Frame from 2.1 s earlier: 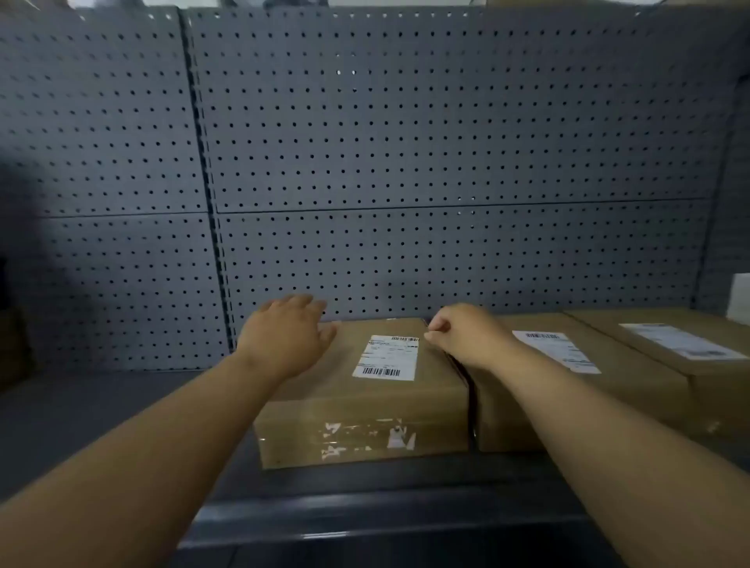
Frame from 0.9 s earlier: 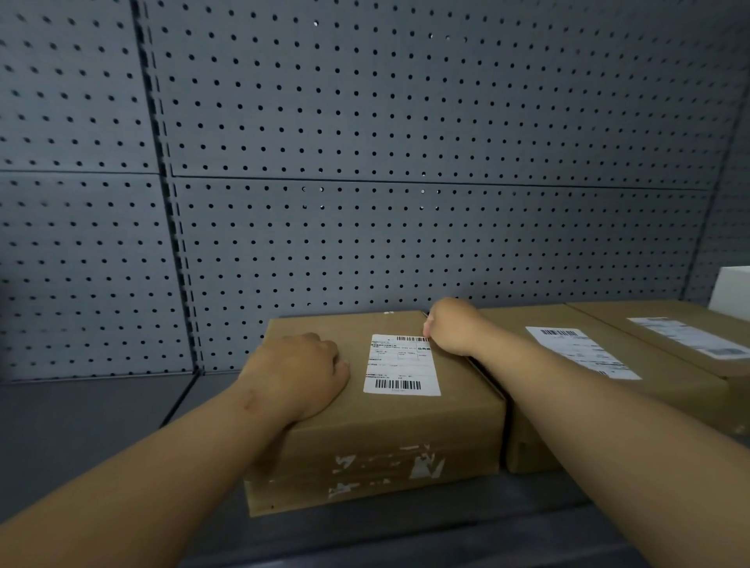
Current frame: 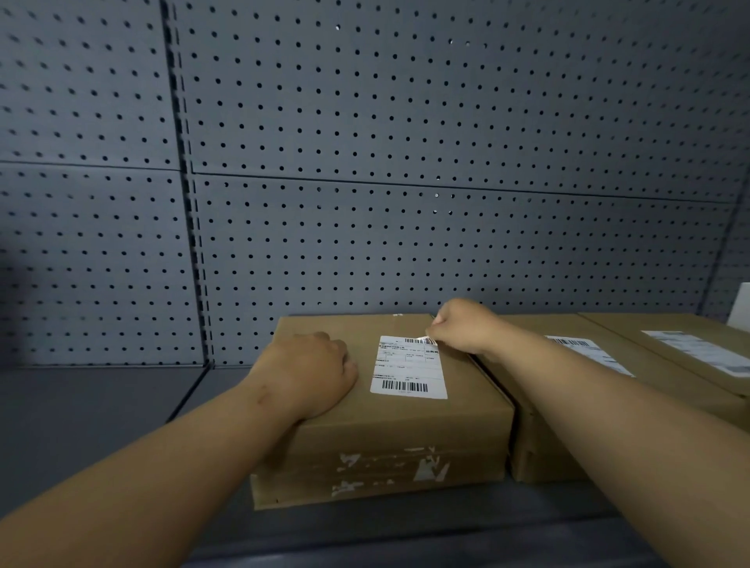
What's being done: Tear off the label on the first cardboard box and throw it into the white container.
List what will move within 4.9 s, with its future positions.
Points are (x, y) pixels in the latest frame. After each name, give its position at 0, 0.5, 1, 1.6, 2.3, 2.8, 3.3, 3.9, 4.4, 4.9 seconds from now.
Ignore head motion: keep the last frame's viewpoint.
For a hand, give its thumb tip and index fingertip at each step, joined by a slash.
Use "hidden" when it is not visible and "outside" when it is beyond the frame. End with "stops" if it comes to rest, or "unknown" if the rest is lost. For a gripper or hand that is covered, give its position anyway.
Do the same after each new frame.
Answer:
white shipping label: (409, 367) (408, 367) (408, 359) (436, 260) (367, 312) (335, 262) (337, 282) (337, 297) (343, 302) (352, 301)
left hand: (358, 350)/(344, 348) (358, 349)/(343, 348) (359, 349)/(343, 351) (360, 350)/(344, 350) (366, 268)/(369, 259) (350, 252)/(342, 279) (354, 273)/(345, 273) (342, 301)/(345, 285) (344, 307)/(350, 279) (351, 305)/(358, 268)
right hand: (433, 333)/(442, 346) (421, 336)/(437, 351) (408, 304)/(419, 323) (446, 219)/(449, 241) (383, 247)/(374, 259) (408, 338)/(414, 344) (383, 340)/(385, 346) (426, 325)/(426, 332) (403, 329)/(404, 338) (391, 361)/(391, 368)

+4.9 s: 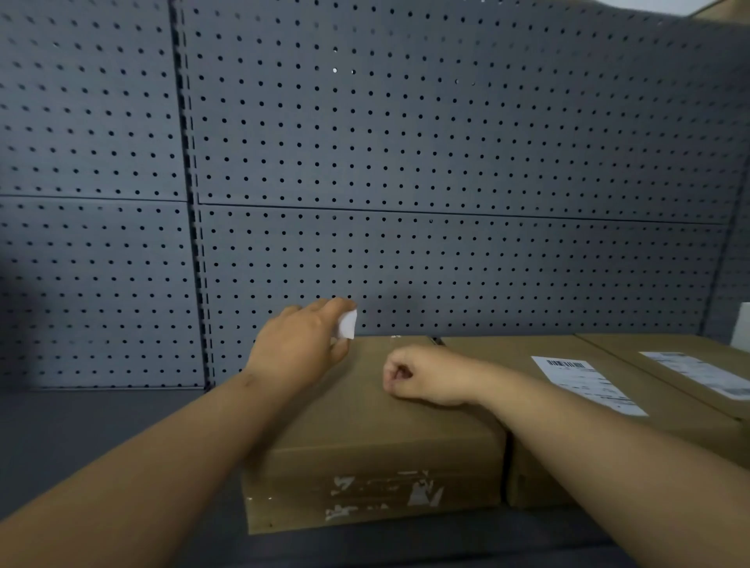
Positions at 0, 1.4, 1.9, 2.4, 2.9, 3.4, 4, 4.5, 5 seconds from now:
white shipping label: (346, 324) (353, 304) (398, 280) (535, 269) (676, 285) outside outside outside outside
left hand: (345, 328)/(353, 292) (345, 313)/(331, 293) (396, 283)/(383, 260) (530, 272)/(517, 253) (671, 287)/(655, 264) outside outside outside outside
right hand: (385, 383)/(385, 390) (449, 377)/(452, 393) (470, 330)/(465, 339) (612, 318)/(606, 326) outside outside outside outside outside

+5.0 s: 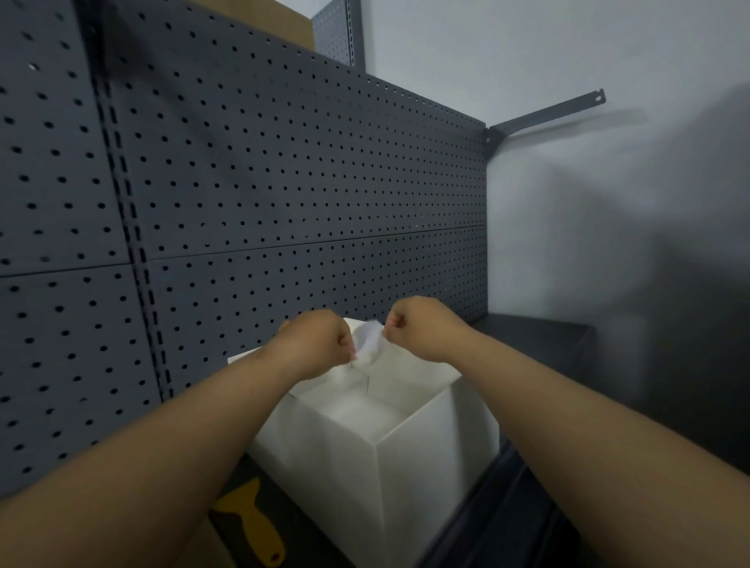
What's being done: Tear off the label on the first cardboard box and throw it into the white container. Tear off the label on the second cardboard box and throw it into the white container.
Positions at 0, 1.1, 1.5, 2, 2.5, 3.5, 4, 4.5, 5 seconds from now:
white shipping label: (367, 341) (366, 430) hidden hidden hidden hidden hidden hidden hidden
left hand: (350, 348)/(350, 358) (327, 327)/(303, 349) (193, 351)/(161, 377) outside unknown
right hand: (387, 324)/(394, 332) (366, 321)/(377, 329) (251, 337)/(277, 342) outside unknown

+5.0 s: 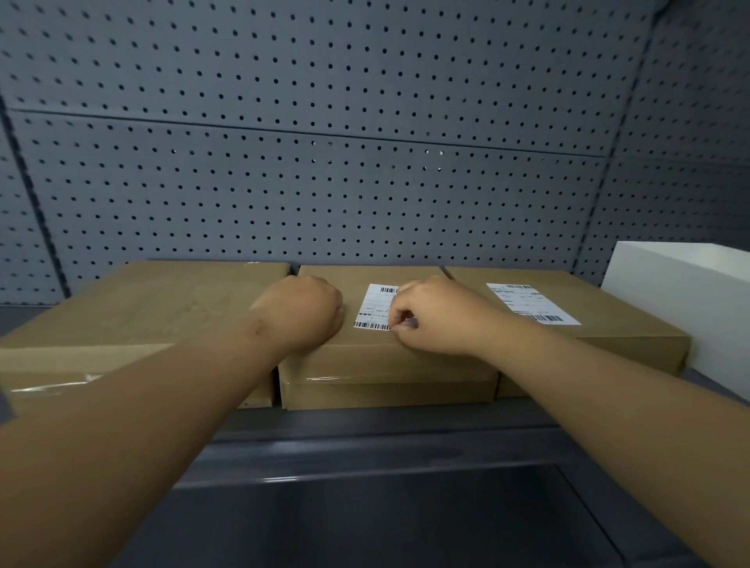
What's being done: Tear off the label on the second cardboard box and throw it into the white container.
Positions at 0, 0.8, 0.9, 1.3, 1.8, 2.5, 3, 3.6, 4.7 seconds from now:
right hand: (403, 318)/(394, 331) (393, 320)/(390, 330) (393, 314)/(393, 329) (398, 314)/(395, 327) (413, 326)/(414, 328) (356, 318)/(355, 322) (370, 313)/(377, 325) (363, 309)/(352, 316) (380, 307)/(381, 313)

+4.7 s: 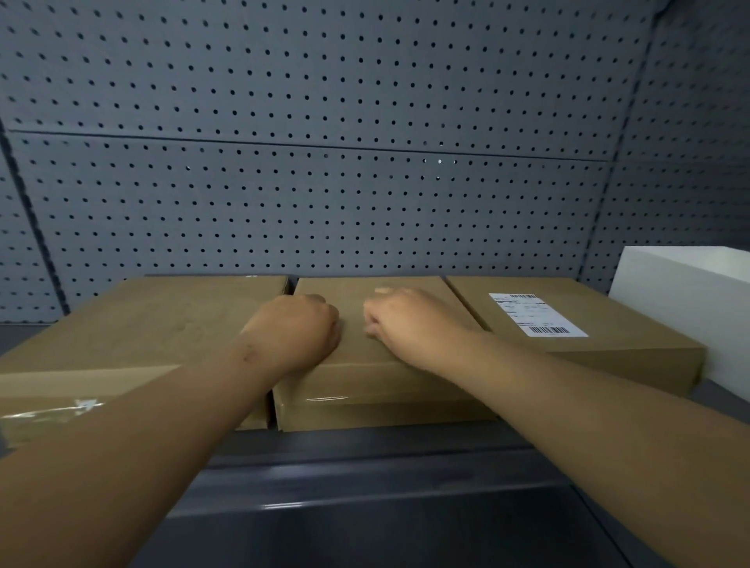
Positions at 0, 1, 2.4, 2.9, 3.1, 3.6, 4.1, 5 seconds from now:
white shipping label: hidden (374, 247) (332, 264) (332, 260) (333, 261) (336, 258) (330, 263) (348, 286)
left hand: (340, 312)/(322, 320) (379, 242)/(340, 199) (336, 257)/(321, 249) (336, 255)/(324, 222) (335, 257)/(314, 246) (337, 257)/(325, 230) (335, 274)/(323, 242) (357, 288)/(350, 257)
right hand: (378, 322)/(380, 328) (397, 213)/(399, 218) (421, 292)/(424, 304) (400, 291)/(404, 304) (391, 295)/(396, 306) (402, 297)/(406, 307) (422, 291)/(427, 303) (455, 309)/(461, 331)

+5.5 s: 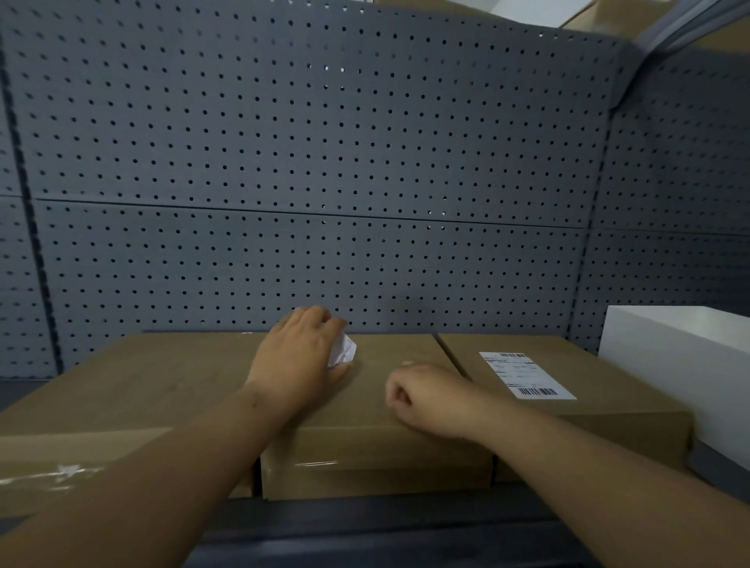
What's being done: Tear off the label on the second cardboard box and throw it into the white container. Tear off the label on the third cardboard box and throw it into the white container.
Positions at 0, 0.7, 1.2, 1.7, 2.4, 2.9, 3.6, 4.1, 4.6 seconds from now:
white shipping label: (342, 350) (338, 339) (323, 330) (359, 326) (646, 299) outside outside hidden hidden
left hand: (352, 351)/(348, 310) (342, 338)/(337, 317) (324, 333)/(319, 320) (365, 333)/(362, 305) (632, 319)/(618, 293) outside (720, 320)/(734, 326) (727, 309)/(710, 312) (583, 300)/(570, 306)
right hand: (392, 399)/(395, 414) (415, 356)/(416, 370) (356, 370)/(359, 375) (427, 378)/(428, 390) (741, 296)/(733, 307) outside outside outside (635, 302)/(635, 312)

